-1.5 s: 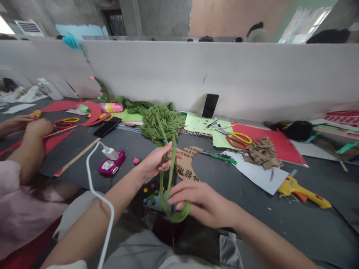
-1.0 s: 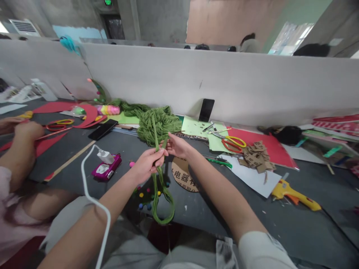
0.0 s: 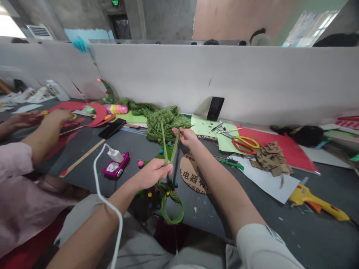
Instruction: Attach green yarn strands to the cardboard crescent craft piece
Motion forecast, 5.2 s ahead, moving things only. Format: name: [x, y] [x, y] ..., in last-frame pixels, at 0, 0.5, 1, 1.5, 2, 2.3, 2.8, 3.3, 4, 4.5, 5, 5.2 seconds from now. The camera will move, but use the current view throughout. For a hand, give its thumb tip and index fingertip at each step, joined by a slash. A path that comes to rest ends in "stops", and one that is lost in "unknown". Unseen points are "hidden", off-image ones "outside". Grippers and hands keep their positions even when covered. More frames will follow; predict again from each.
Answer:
left hand: [174, 167]/[169, 176] [160, 161]/[155, 170] [149, 148]/[148, 155] [151, 156]/[147, 163] [145, 153]/[143, 159] [142, 148]/[141, 155] [141, 146]/[140, 153] [138, 132]/[133, 127] [181, 133]/[184, 129] [179, 131]/[182, 132] [178, 129]/[179, 130] [176, 130]/[178, 130]
right hand: [179, 129]/[176, 125] [182, 127]/[184, 129] [186, 132]/[188, 133] [187, 133]/[190, 133] [187, 132]/[190, 131] [194, 129]/[196, 125] [180, 139]/[182, 137] [188, 130]/[188, 132] [186, 129]/[188, 132] [188, 129]/[189, 131] [184, 130]/[183, 131] [186, 129]/[188, 131]

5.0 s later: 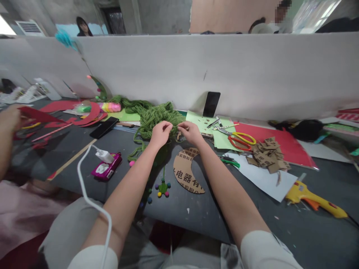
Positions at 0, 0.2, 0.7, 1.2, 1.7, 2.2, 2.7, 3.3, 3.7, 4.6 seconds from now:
left hand: [171, 127]/[172, 128] [169, 128]/[171, 128] [175, 130]/[175, 126] [172, 131]/[172, 127] [171, 130]/[170, 128] [177, 127]/[179, 126] [177, 125]/[177, 130] [176, 128]/[175, 133] stops
right hand: [178, 128]/[177, 129] [179, 126]/[182, 129] [179, 119]/[183, 123] [189, 112]/[192, 115] [211, 98]/[213, 101] [199, 105]/[202, 109] [192, 117]/[194, 117] [179, 131]/[181, 135] [180, 133]/[179, 134] [183, 127]/[186, 130]

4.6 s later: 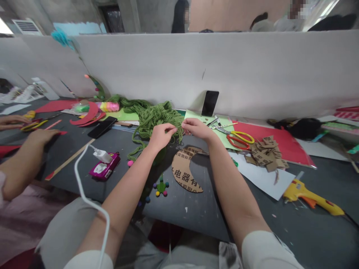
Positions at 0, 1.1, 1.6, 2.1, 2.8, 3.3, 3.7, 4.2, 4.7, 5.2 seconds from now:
bundle of green yarn: [159, 118] [160, 125] [160, 127] [156, 126] [156, 123] [153, 129] [154, 130] [155, 129] [150, 122] [150, 128]
left hand: [176, 129]/[176, 131] [140, 136]/[137, 127] [136, 133]/[135, 133] [139, 141]/[136, 132] [153, 139]/[150, 140] [182, 229]/[183, 231] [154, 161]/[153, 165] [119, 114]/[127, 117] [145, 128]/[154, 135] [190, 201]/[200, 197]
right hand: [181, 126]/[184, 130] [200, 117]/[201, 116] [187, 117]/[188, 116] [167, 129]/[167, 128] [150, 134]/[152, 139] [209, 94]/[210, 96] [226, 87]/[226, 82] [243, 83]/[248, 69] [159, 142]/[153, 135] [197, 100]/[198, 105]

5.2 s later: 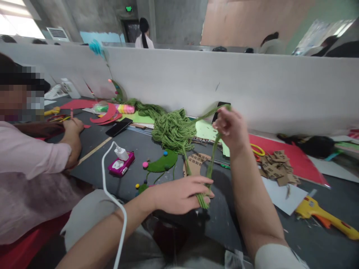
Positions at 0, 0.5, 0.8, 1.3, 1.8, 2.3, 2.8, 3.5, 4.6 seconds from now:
left hand: [208, 200]/[216, 199] [209, 187]/[220, 203] [124, 115]/[141, 108] [155, 126]/[154, 121] [175, 146]/[177, 138] [170, 125]/[170, 125] [150, 128]/[151, 127] [177, 142]/[178, 140] [164, 136]/[165, 133]
right hand: [219, 110]/[218, 114] [210, 125]/[199, 122] [189, 151]/[184, 141] [190, 133]/[190, 133] [210, 123]/[212, 121] [205, 127]/[207, 123] [188, 135]/[185, 135] [185, 139]/[181, 137] [187, 137]/[186, 135]

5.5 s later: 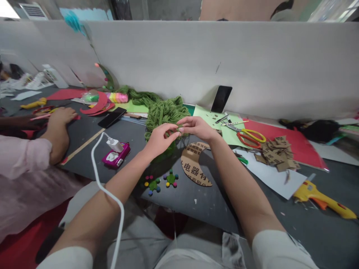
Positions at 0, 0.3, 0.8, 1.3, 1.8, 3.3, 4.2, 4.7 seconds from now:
bundle of green yarn: [165, 117] [166, 116] [167, 115] [167, 117] [168, 120] [168, 117] [172, 122] [171, 122]
left hand: [179, 133]/[180, 130] [173, 130]/[173, 129] [170, 128]/[169, 127] [166, 131]/[167, 128] [154, 121]/[156, 125] [177, 143]/[176, 145] [184, 143]/[179, 153] [183, 149]/[179, 148]
right hand: [179, 131]/[177, 125] [180, 129]/[179, 125] [169, 136]/[170, 135] [177, 125]/[177, 130] [185, 123]/[187, 128] [189, 129]/[189, 134] [186, 158]/[186, 156] [191, 152]/[193, 154]

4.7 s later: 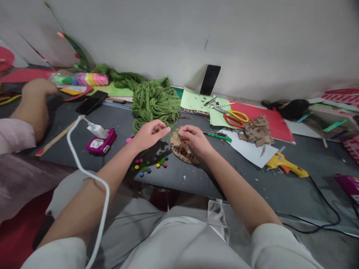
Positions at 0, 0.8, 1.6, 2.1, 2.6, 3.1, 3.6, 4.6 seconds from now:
left hand: [171, 130]/[167, 131] [177, 140]/[171, 149] [173, 141]/[169, 145] [174, 136]/[168, 140] [179, 140]/[179, 143] [176, 139]/[175, 143] [174, 138]/[173, 143] [148, 112]/[148, 117]
right hand: [179, 132]/[181, 135] [182, 130]/[182, 133] [171, 144]/[173, 141] [186, 125]/[187, 131] [182, 128]/[182, 134] [195, 119]/[196, 125] [209, 111]/[209, 117] [210, 121]/[215, 134]

